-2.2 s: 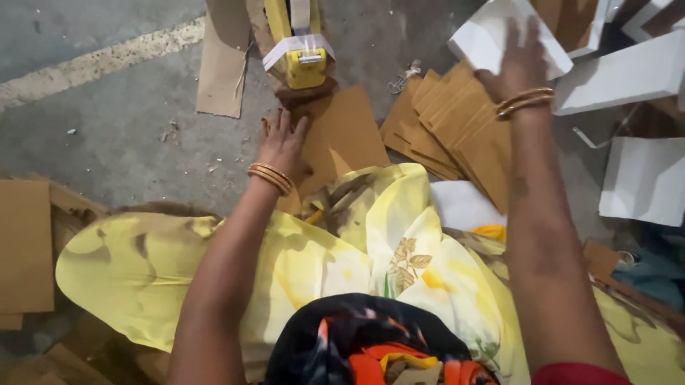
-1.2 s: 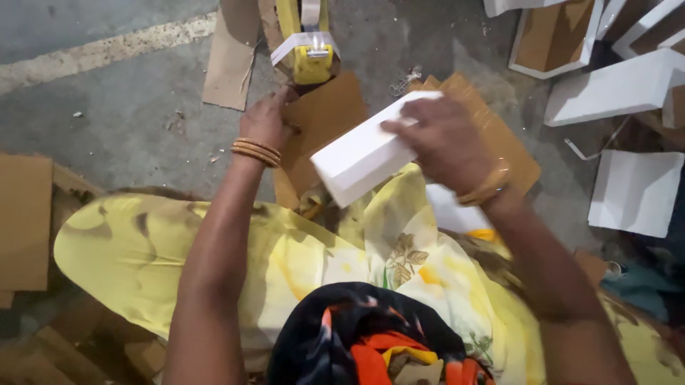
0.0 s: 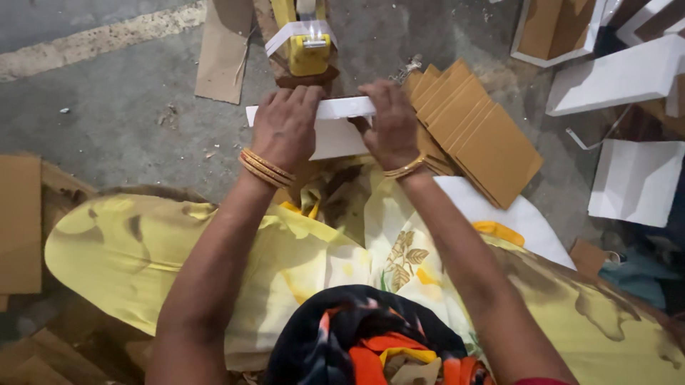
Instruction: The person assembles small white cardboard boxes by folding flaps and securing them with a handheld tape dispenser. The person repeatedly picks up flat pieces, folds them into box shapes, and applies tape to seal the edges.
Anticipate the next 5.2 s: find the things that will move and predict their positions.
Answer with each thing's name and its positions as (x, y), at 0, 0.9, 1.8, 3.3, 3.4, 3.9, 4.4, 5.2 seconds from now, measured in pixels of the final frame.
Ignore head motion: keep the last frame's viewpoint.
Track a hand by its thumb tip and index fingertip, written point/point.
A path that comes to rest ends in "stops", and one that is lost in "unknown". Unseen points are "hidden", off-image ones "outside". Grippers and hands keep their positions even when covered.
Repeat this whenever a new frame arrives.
white folded box piece: (321, 124) (328, 130) (326, 127) (312, 108) (314, 106) (319, 99) (322, 103) (322, 105)
creased brown cardboard sheet: (495, 149) (503, 153) (502, 160) (306, 150) (306, 146) (319, 141) stops
left hand: (310, 122)/(317, 100) (320, 126)/(315, 101) (318, 125)/(315, 97) (309, 114)/(305, 95) (308, 116)/(306, 91) (306, 114)/(305, 86) (292, 114)/(296, 90) (280, 127)/(265, 102)
right hand: (364, 120)/(365, 88) (483, 186)/(506, 137) (508, 164)/(546, 142) (333, 132)/(319, 102) (338, 133)/(345, 97) (346, 128)/(379, 80) (356, 104)/(366, 84) (351, 123)/(367, 104)

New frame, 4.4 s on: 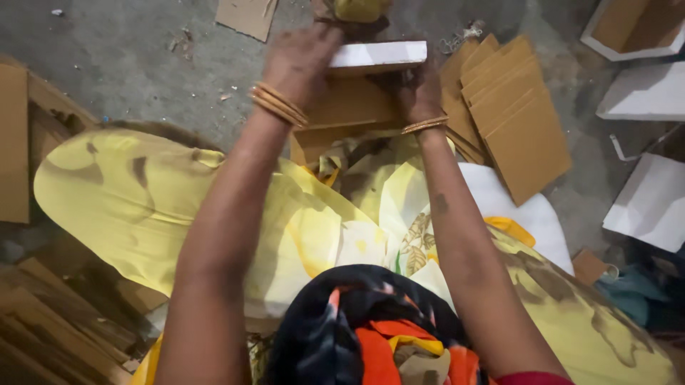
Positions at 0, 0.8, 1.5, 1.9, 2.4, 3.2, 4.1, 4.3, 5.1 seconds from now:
white folded box piece: (355, 56) (355, 58) (330, 63) (332, 61) (332, 51) (336, 54) (357, 86) (360, 82) (372, 67)
creased brown cardboard sheet: (351, 96) (348, 96) (342, 102) (340, 99) (340, 97) (342, 96) (347, 125) (349, 120) (366, 105)
left hand: (321, 62)/(331, 35) (303, 75)/(291, 43) (325, 67)/(328, 48) (324, 66)/(327, 47) (327, 56)/(329, 42) (330, 71)/(331, 47) (350, 84)/(357, 74) (350, 77)/(356, 65) (325, 70)/(334, 51)
right hand: (390, 64)/(406, 43) (381, 85)/(403, 66) (405, 57)/(398, 38) outside (375, 86)/(376, 78) (387, 24)/outside (404, 80)/(401, 67) (392, 106)/(394, 78) outside

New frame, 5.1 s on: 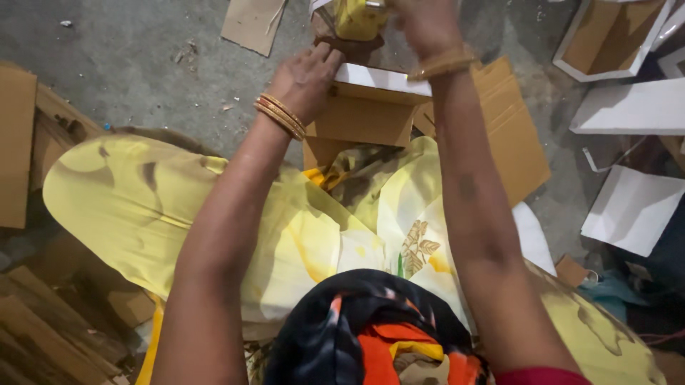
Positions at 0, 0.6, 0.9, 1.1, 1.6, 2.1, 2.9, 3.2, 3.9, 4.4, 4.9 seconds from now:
white folded box piece: (370, 78) (394, 72) (398, 67) (399, 68) (400, 66) (389, 105) (390, 105) (391, 89) (336, 68) (336, 69) (336, 62)
creased brown cardboard sheet: (364, 114) (393, 108) (402, 107) (405, 104) (378, 109) (379, 137) (378, 139) (374, 126) (341, 104) stops
left hand: (325, 80)/(334, 62) (341, 90)/(348, 51) (361, 81)/(342, 52) (345, 81)/(343, 50) (336, 86)/(338, 52) (340, 118)/(339, 88) (338, 121)/(337, 88) (354, 110)/(338, 54) (324, 79)/(333, 53) (320, 73)/(329, 44) (324, 76)/(331, 43)
right hand: outside (353, 105)/(351, 99) (353, 102)/(349, 91) (356, 109)/(353, 100) (366, 34)/(379, 5) (358, 78)/(370, 39) (355, 84)/(371, 72) (403, 108)/(399, 73) (413, 101)/(413, 88) (390, 23)/(388, 24) (372, 90)/(372, 86)

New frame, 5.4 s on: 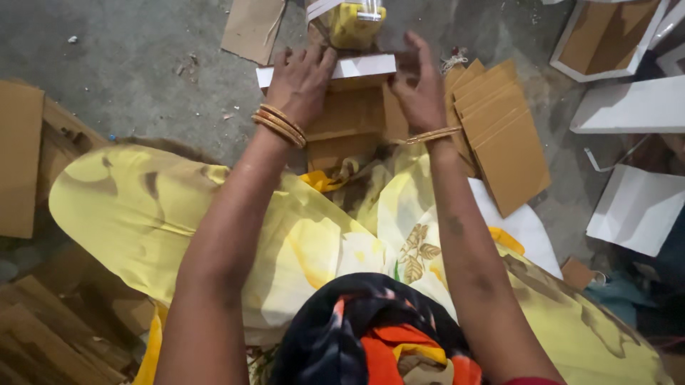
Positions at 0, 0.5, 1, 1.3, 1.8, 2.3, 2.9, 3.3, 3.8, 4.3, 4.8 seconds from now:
white folded box piece: (335, 70) (337, 71) (365, 113) (366, 102) (383, 80) (378, 82) (403, 68) (406, 69) (406, 74) (393, 115) (390, 114)
creased brown cardboard sheet: (340, 110) (342, 110) (351, 144) (353, 137) (373, 115) (369, 118) (406, 105) (409, 105) (384, 117) (381, 145) (379, 145)
left hand: (314, 79)/(328, 45) (328, 79)/(337, 47) (345, 113)/(366, 98) (348, 101)/(362, 83) (329, 84)/(336, 64) (335, 87)/(337, 65) (357, 92)/(351, 57) (345, 91)/(345, 52) (344, 97)/(345, 56) (350, 128)/(347, 89) (352, 133)/(364, 97)
right hand: (392, 78)/(405, 31) (371, 46)/outside (390, 104)/(394, 92) (383, 131)/(386, 92) (437, 94)/(422, 56) (377, 24)/(379, 24) (362, 101)/(359, 94) (369, 106)/(370, 95) (363, 52)/outside (364, 91)/(370, 46) (360, 83)/(358, 54)

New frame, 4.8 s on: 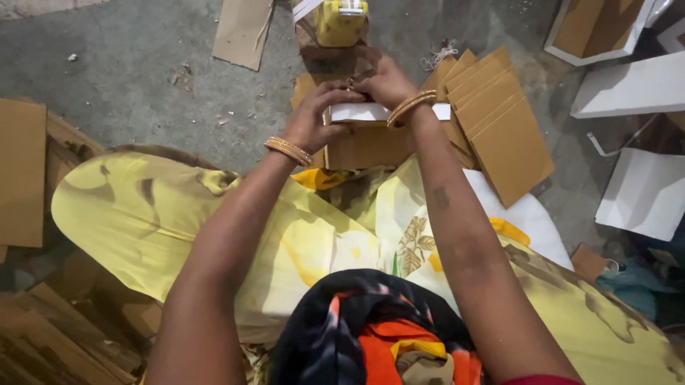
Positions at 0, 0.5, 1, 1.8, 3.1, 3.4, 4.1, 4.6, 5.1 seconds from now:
white folded box piece: (383, 112) (383, 112) outside hidden hidden hidden hidden hidden hidden
creased brown cardboard sheet: (375, 144) (379, 146) outside hidden hidden hidden hidden hidden hidden
white folded box piece: hidden hidden hidden outside (361, 155) (356, 138) (340, 107) (348, 108) (349, 107)
creased brown cardboard sheet: (506, 144) (506, 144) (506, 144) (506, 144) (506, 144) (506, 144) (506, 144) (512, 147) (510, 161)
left hand: (346, 133)/(355, 98) (339, 134)/(337, 105) (340, 141)/(347, 100) (340, 136)/(348, 95) (365, 155)/(359, 108) (343, 117)/(355, 101) (344, 105)/(335, 79) (345, 102)/(339, 77) (341, 100)/(339, 60)
right hand: (352, 85)/(349, 57) (416, 124)/(414, 100) (538, 53)/outside outside (404, 127)/(389, 110) (392, 117)/(412, 69) (377, 100)/(389, 72) (482, 174)/(517, 127) (510, 167)/(549, 135)

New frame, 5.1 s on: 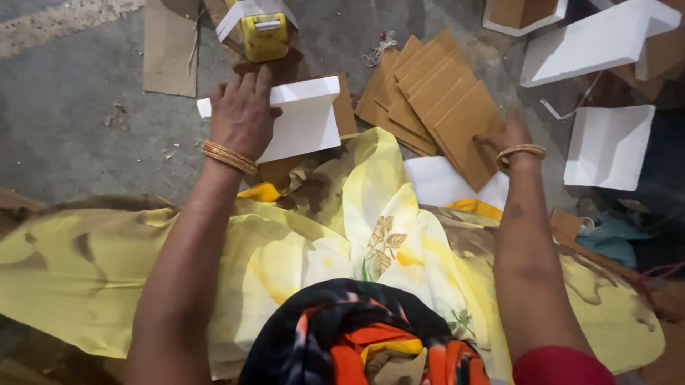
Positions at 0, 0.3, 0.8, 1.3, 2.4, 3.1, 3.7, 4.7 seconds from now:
white folded box piece: (289, 115) (288, 116) (289, 119) (286, 88) (297, 96) (287, 96) (284, 97) (256, 99)
creased brown cardboard sheet: (469, 137) (472, 132) (429, 105) (279, 142) (300, 133) (291, 130) (285, 134) (273, 129)
left hand: (280, 110)/(267, 71) (279, 110)/(268, 84) (281, 114)/(266, 84) (285, 103)/(264, 94) (276, 115)/(275, 89) (240, 125)/(234, 99) (249, 127)/(229, 102) (249, 107)/(247, 90)
right hand: (472, 142)/(503, 103) (475, 140)/(506, 111) (460, 100)/(454, 76) (293, 120)/(288, 104) (318, 98)/(337, 50) (309, 110)/(319, 87) (316, 112)/(319, 95) (275, 9)/(274, 17)

